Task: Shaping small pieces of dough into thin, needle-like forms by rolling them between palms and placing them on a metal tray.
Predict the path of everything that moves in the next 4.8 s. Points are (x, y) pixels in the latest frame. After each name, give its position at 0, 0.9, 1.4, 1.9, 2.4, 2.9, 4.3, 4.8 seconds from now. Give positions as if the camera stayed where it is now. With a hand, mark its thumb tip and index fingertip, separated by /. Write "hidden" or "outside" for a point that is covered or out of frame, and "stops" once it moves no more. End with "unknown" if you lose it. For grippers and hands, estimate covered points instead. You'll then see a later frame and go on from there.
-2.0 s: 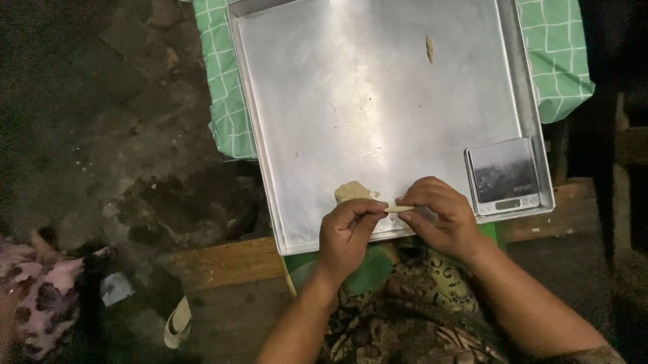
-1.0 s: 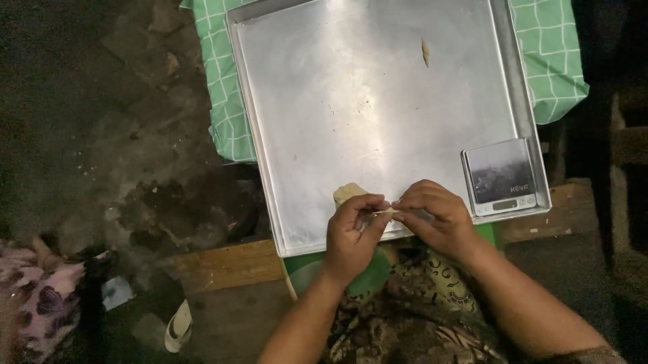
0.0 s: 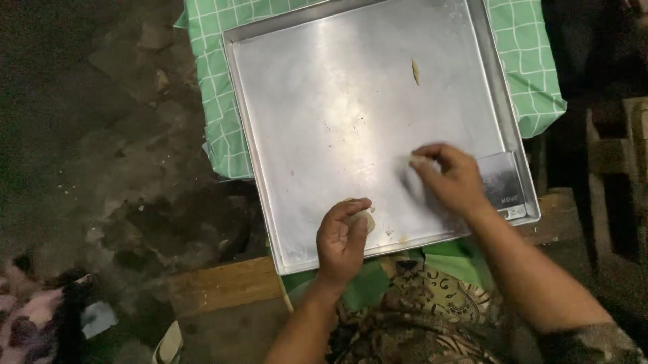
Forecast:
tapered dough needle: (415, 160) (421, 70) stops
left hand: (365, 221)/(363, 209) (424, 299)/(437, 292) (423, 294)/(433, 285) (422, 291)/(430, 282) (427, 285)/(434, 281) (375, 242)/(369, 220) (382, 227)/(376, 208) (382, 229)/(374, 207)
right hand: (415, 163)/(416, 154) (429, 73)/(426, 68) (426, 74)/(424, 67) (426, 69)/(418, 71) (370, 198)/(365, 175) (368, 226)/(365, 208) (406, 194)/(405, 182) (408, 196)/(405, 188)

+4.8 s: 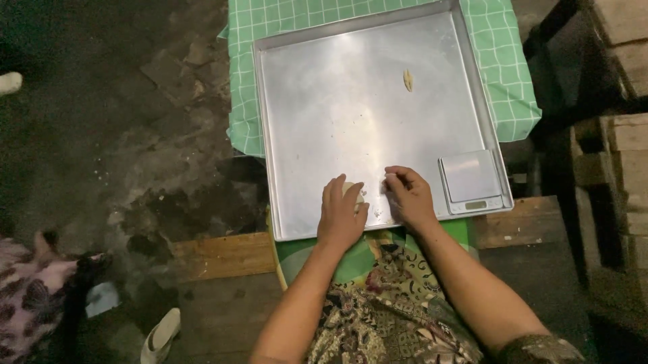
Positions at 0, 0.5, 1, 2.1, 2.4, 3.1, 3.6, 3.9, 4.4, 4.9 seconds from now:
small dough piece: (389, 176) (362, 196) (379, 185) (392, 214) (395, 213) (401, 214) (472, 173) (474, 174) (467, 175) (428, 185)
left hand: (364, 203)/(360, 186) (361, 208)/(354, 181) (366, 208)/(355, 180) (380, 213)/(380, 208) (388, 214)/(389, 210) (383, 215)/(386, 208) (412, 204)/(411, 200) (448, 185)/(448, 181) (451, 179)/(455, 169) (382, 195)/(395, 200)
right hand: (389, 176)/(387, 170) (360, 204)/(360, 187) (383, 182)/(376, 177) (397, 208)/(401, 207) (398, 221)/(401, 206) (409, 211)/(407, 206) (487, 180)/(478, 168) (485, 176)/(483, 167) (470, 179)/(473, 172) (427, 192)/(428, 179)

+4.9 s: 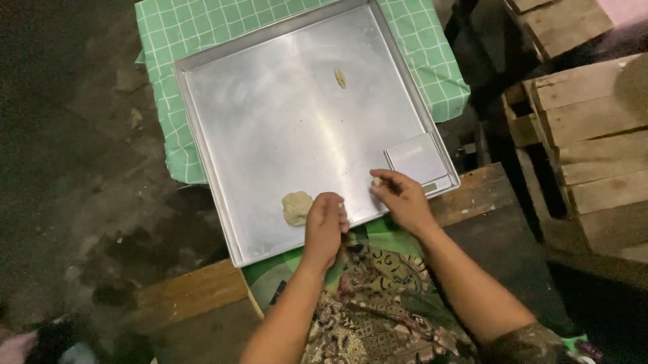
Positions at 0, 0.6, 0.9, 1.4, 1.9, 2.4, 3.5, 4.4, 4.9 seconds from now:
small dough piece: (376, 181) (357, 190) (355, 188) (330, 228) (326, 232) (336, 226) (349, 217) (346, 221) (346, 230)
small dough piece: hidden hidden hidden hidden hidden (326, 227) (320, 242) stops
left hand: (332, 201)/(346, 204) (313, 230)/(317, 226) (316, 224)/(318, 216) (329, 232)/(326, 222) (328, 234)/(328, 226) (324, 232)/(325, 219) (321, 242)/(324, 235) (324, 238)/(326, 229) (332, 242)/(326, 237)
right hand: (376, 189)/(374, 175) (357, 190)/(356, 184) (357, 192)/(353, 188) (336, 230)/(335, 221) (333, 235)/(334, 230) (337, 234)/(335, 219) (351, 215)/(344, 213) (345, 224)/(343, 216) (347, 231)/(346, 223)

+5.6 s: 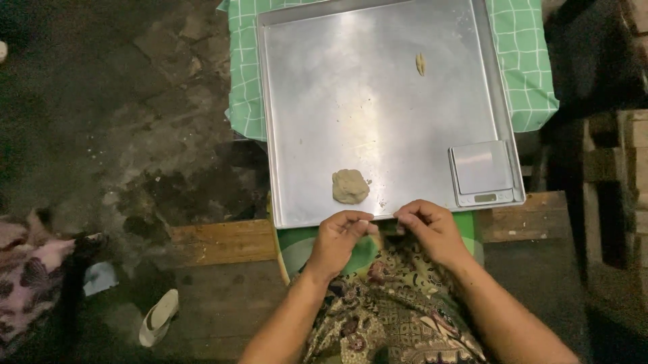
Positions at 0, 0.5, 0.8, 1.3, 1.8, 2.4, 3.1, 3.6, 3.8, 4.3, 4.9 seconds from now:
small dough piece: (398, 216) (392, 216) (393, 217) (399, 207) (406, 206) (419, 195) (422, 202) (420, 198) (417, 199) (429, 194) (422, 189)
right hand: (399, 214)/(395, 215) (394, 216)/(392, 210) (394, 216)/(391, 212) (401, 209)/(397, 205) (409, 207)/(400, 201) (423, 196)/(419, 191) (425, 197)/(415, 199) (419, 198)/(417, 195) (421, 198)/(416, 202) (429, 192)/(418, 201) (416, 194)/(417, 183)

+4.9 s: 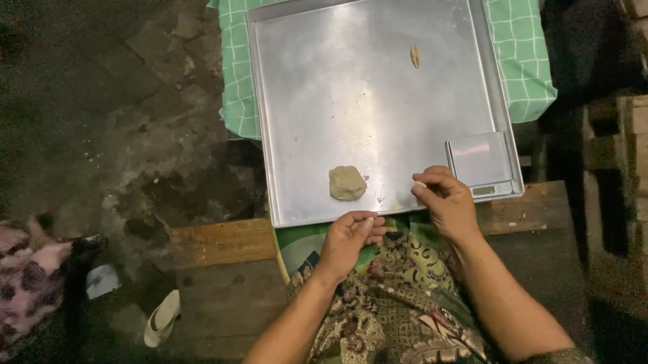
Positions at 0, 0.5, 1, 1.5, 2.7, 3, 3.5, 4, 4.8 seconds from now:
small dough piece: (419, 184) (394, 203) (427, 186) (428, 157) (397, 156) stops
small dough piece: (370, 220) (355, 195) (364, 217) (389, 236) (397, 244) (410, 214) (423, 163) (419, 155) (420, 157)
left hand: (370, 221)/(376, 214) (352, 198)/(361, 192) (363, 218)/(370, 214) (387, 238)/(393, 237) (395, 245)/(389, 223) (375, 229)/(380, 224) (386, 241)/(390, 239) (385, 236)/(388, 237) (385, 234)/(388, 235)
right hand: (413, 190)/(414, 179) (392, 205)/(392, 198) (415, 185)/(421, 183) (419, 157)/(421, 156) (397, 252)/(387, 242) (412, 212)/(408, 217) (425, 159)/(419, 170) (421, 155)/(411, 156) (426, 152)/(410, 166)

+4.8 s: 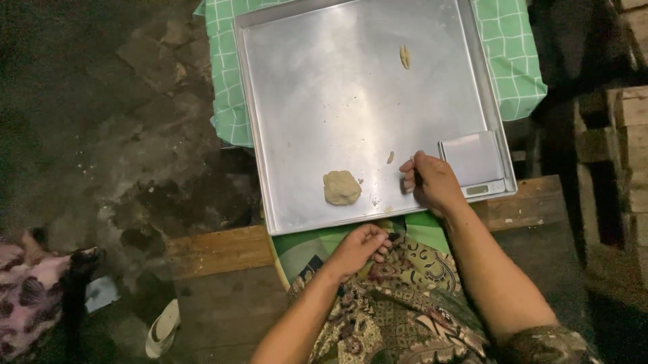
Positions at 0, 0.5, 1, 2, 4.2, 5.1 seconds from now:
left hand: (382, 236)/(386, 237) (382, 236)/(385, 237) (382, 236)/(386, 237) (383, 236)/(385, 237) (348, 299)/(355, 192) (305, 215)/(367, 165)
right hand: (419, 153)/(404, 166) (411, 157)/(405, 158) (412, 158)/(412, 161) (409, 162)/(401, 157) (414, 175)/(366, 146) (353, 228)/(396, 145)

